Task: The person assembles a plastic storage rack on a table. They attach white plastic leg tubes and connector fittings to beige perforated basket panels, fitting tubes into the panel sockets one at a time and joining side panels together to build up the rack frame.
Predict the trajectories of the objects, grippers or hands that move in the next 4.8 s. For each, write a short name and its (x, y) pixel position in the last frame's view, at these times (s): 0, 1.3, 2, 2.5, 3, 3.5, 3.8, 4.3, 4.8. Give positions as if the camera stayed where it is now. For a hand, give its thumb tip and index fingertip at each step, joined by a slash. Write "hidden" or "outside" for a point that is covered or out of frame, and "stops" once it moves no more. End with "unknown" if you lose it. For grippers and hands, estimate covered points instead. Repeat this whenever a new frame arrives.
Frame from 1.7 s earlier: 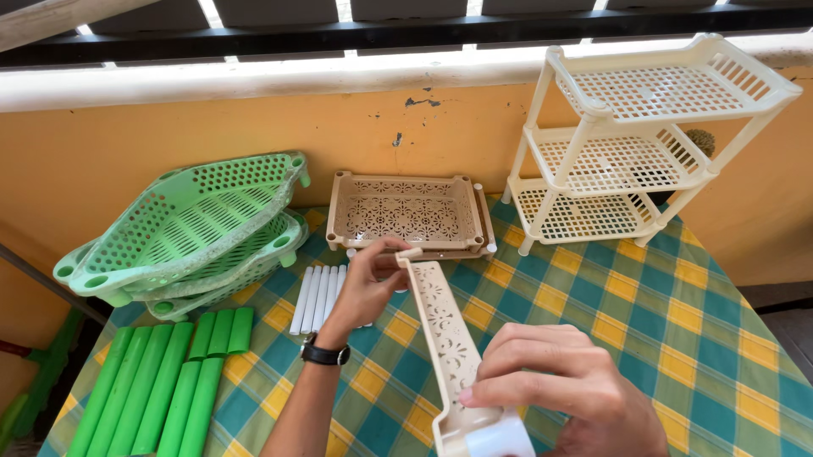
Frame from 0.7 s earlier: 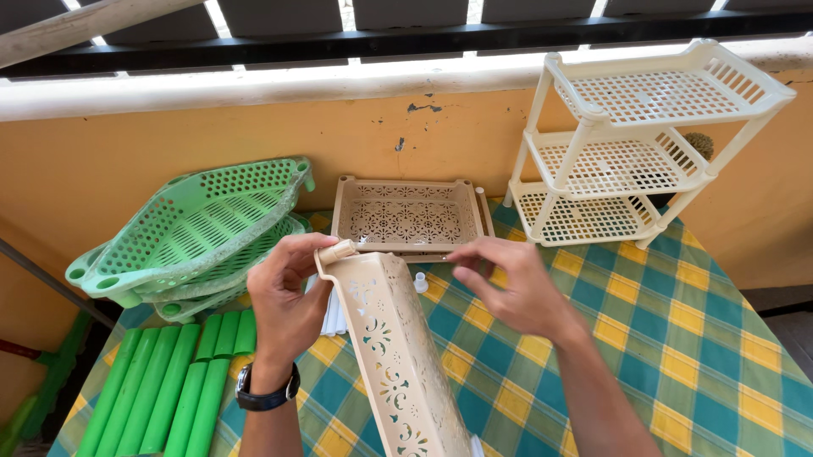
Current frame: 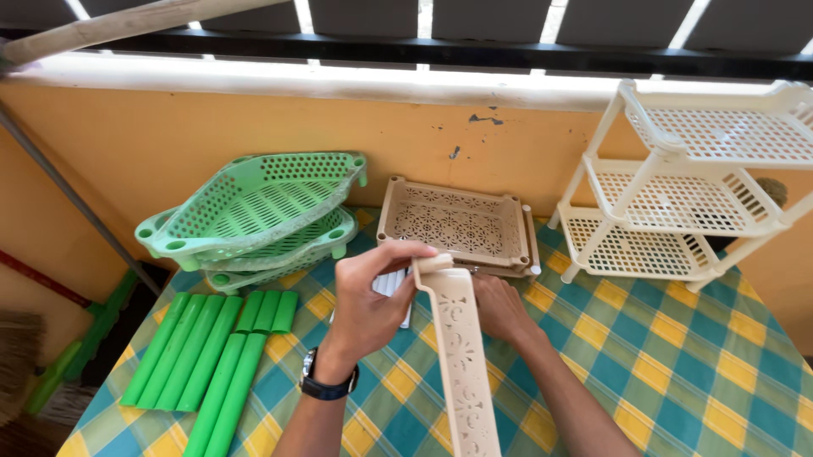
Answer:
beige perforated basket tray: (460, 362) (487, 367) (499, 361) (500, 365) (506, 370) (506, 370) (507, 369) (506, 368) (504, 379)
white plastic foot fitting: hidden (591, 328) (565, 344) (561, 351) (561, 360) (560, 364) (560, 360) (556, 357) (563, 376)
left hand: (424, 268)/(429, 248) (478, 356)/(487, 300) (499, 389)/(490, 329) (504, 400)/(495, 336) (512, 412)/(507, 347) (513, 418)/(512, 350) (514, 411)/(509, 346) (517, 405)/(508, 340) (448, 300)/(455, 249)
right hand: (458, 301)/(462, 288) (592, 338)/(620, 312) (549, 359)/(566, 331) (540, 368)/(560, 337) (535, 380)/(558, 343) (533, 388)/(553, 343) (532, 394)/(555, 337) (542, 381)/(559, 330) (546, 394)/(565, 344)

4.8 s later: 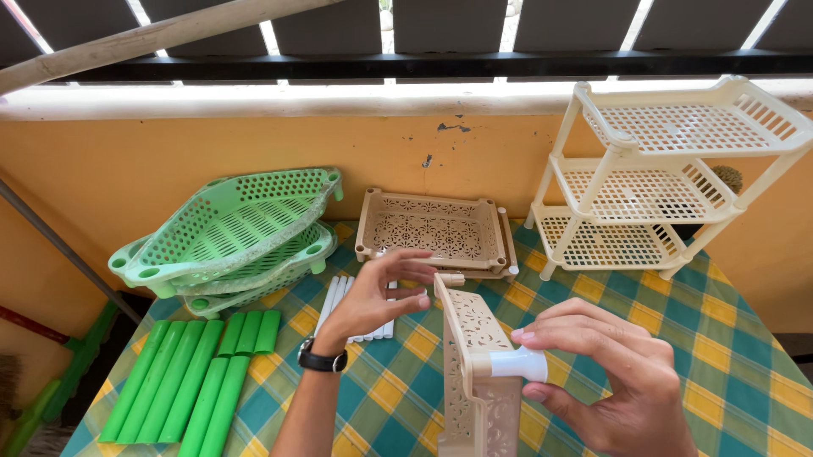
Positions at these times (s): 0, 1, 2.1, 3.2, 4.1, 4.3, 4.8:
beige perforated basket tray: (478, 374) (487, 372) (433, 362) (423, 400) (438, 398) (438, 394) (440, 389)
white plastic foot fitting: (518, 366) (531, 381) (461, 442) hidden hidden hidden hidden
white plastic foot fitting: hidden hidden hidden hidden (525, 278) (497, 295) (472, 305)
left hand: (430, 305)/(433, 255) (444, 289)/(449, 276) (408, 292)/(406, 269) (396, 340)/(393, 309) (421, 338)/(420, 301) (421, 336)/(421, 299) (425, 331)/(422, 297)
right hand: (517, 385)/(530, 336) (527, 401)/(544, 351) outside/(488, 422) (416, 327)/(416, 302) (523, 292)/(523, 263) (498, 306)/(496, 280) (474, 317)/(471, 293)

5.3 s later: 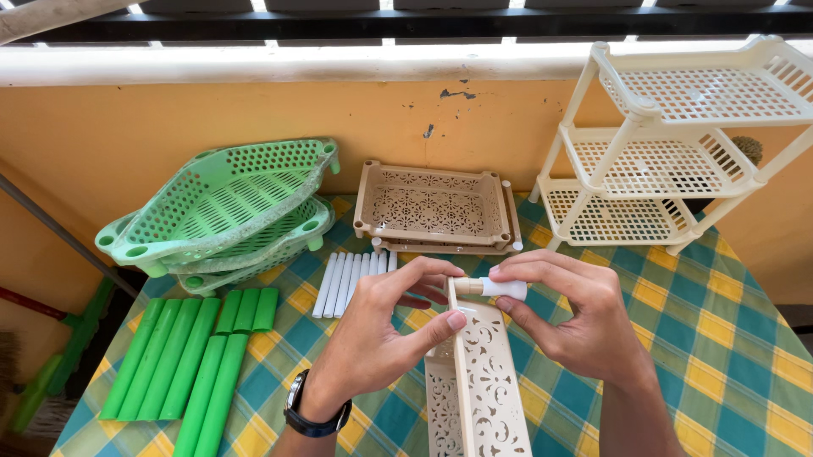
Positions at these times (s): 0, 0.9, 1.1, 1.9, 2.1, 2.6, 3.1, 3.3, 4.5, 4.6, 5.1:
beige perforated basket tray: (478, 381) (479, 386) (480, 386) (483, 385) (483, 385) (484, 386) (487, 389) (487, 389) (527, 400) (540, 405) (580, 419)
white plastic foot fitting: (504, 288) (497, 289) (498, 290) (498, 291) (498, 291) (501, 292) (502, 294) (502, 294) (550, 297) (563, 300) (626, 310)
left hand: (465, 319)/(458, 278) (457, 311)/(459, 276) (460, 312)/(462, 274) (462, 312)/(464, 276) (463, 314)/(465, 278) (460, 328)/(460, 268) (465, 330)/(460, 285) (465, 328)/(460, 285) (467, 308)/(469, 252) (469, 312)/(470, 261) (505, 368)/(513, 343)
right hand: (501, 303)/(499, 275) (516, 312)/(509, 272) (517, 311)/(509, 274) (515, 309)/(509, 277) (515, 309)/(509, 277) (517, 311)/(511, 277) (518, 312)/(513, 278) (518, 314)/(513, 276) (566, 316)/(560, 282) (580, 320)/(574, 284) (644, 331)/(635, 295)

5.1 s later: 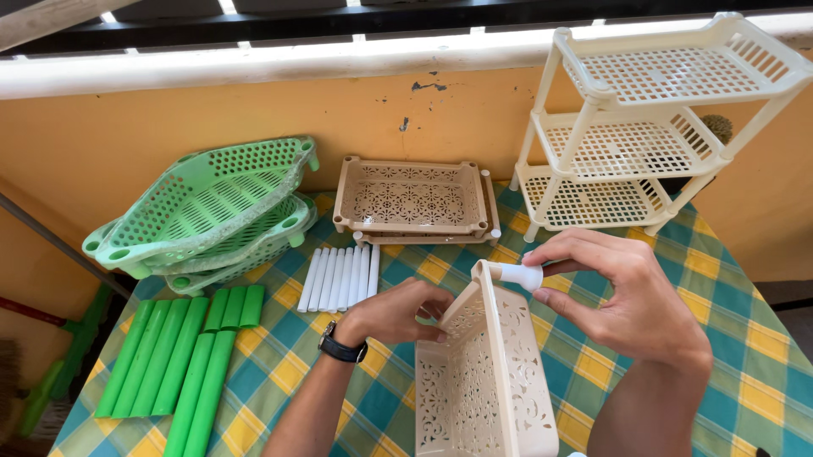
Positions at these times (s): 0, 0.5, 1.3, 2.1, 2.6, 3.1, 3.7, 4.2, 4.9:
beige perforated basket tray: (483, 374) (467, 370) (412, 354) (420, 348) (423, 348) (423, 348) (415, 364) stops
left hand: (445, 342)/(455, 319) (434, 331)/(442, 318) (373, 307)/(367, 297) (388, 306)/(387, 295) (391, 309)/(392, 295) (390, 310)/(391, 295) (300, 269)/(300, 257) (287, 285)/(282, 280) (286, 286)/(288, 279)
right hand: (538, 293)/(527, 261) (537, 288)/(528, 253) (476, 275)/(475, 266) (485, 292)/(486, 284) (486, 293)/(485, 283) (483, 294)/(482, 283) (503, 266)/(506, 242) (496, 276)/(501, 251) (493, 280)/(498, 255)

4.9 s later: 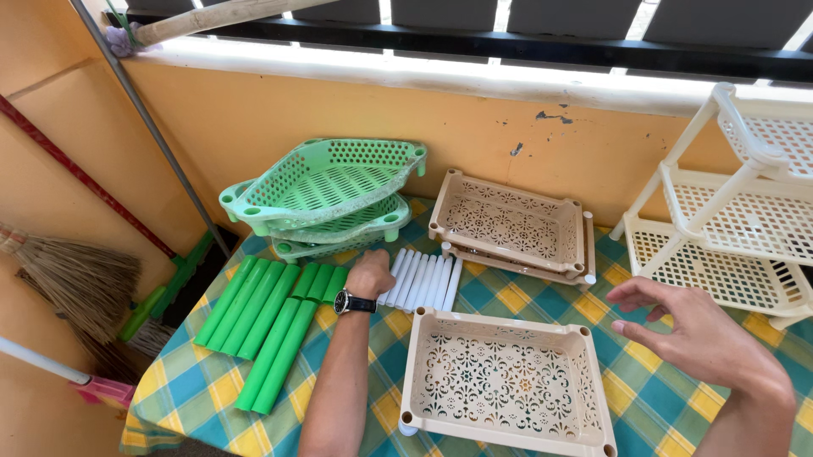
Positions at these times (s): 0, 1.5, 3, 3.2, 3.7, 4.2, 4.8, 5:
beige perforated basket tray: (504, 381) (504, 381) (504, 381) (504, 381) (509, 385) (537, 391) (509, 365) (496, 366)
white plastic leg tube: (393, 274) (555, 322) (586, 323) (590, 325) (595, 324) (619, 342) (646, 355) (641, 351)
left hand: (387, 275)/(388, 268) (535, 346)/(544, 320) (411, 323)/(423, 297) (414, 325)/(430, 305) (413, 328)/(440, 305) (436, 356)/(458, 322) (490, 330)/(488, 305) (497, 333)/(488, 303)
right hand: (606, 326)/(612, 301) (563, 329)/(561, 310) (598, 330)/(586, 315) (602, 333)/(590, 317) (606, 333)/(594, 315) (644, 345)/(617, 329) (663, 357)/(645, 340) (647, 361)/(634, 337)

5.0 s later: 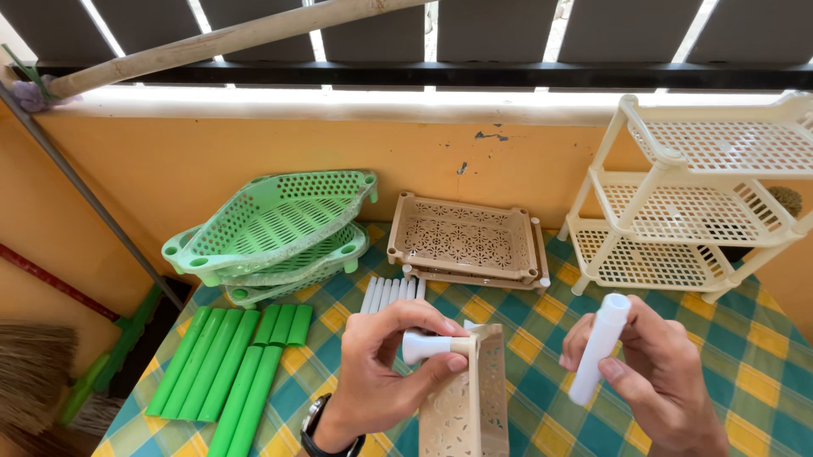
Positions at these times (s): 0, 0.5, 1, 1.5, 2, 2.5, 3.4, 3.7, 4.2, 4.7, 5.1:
beige perforated basket tray: (465, 396) (467, 419) (529, 444) outside (518, 440) (520, 432) (527, 424) (531, 436) (517, 428) (522, 431) (522, 445)
white plastic leg tube: (600, 349) (580, 355) (591, 358) (593, 382) (600, 387) (604, 389) (613, 409) (620, 394) (607, 388) (605, 389) (615, 385)
left hand: (462, 360)/(449, 331) (473, 368)/(460, 346) (512, 383)/(506, 360) (512, 401)/(503, 375) (514, 400)/(511, 376) (517, 401)/(511, 377) (527, 414)/(518, 394) (523, 407)/(514, 385) (519, 399)/(510, 381) (519, 400)/(514, 379) (526, 423)/(514, 366)
right hand: (605, 360)/(590, 339) (581, 370)/(587, 339) (601, 369)/(602, 340) (597, 389)/(605, 359) (598, 388)/(615, 368) (602, 389)/(614, 365) (607, 412)/(615, 375) (635, 411)/(648, 355) (636, 394)/(636, 357) (639, 391)/(639, 372) (651, 387)/(650, 373)

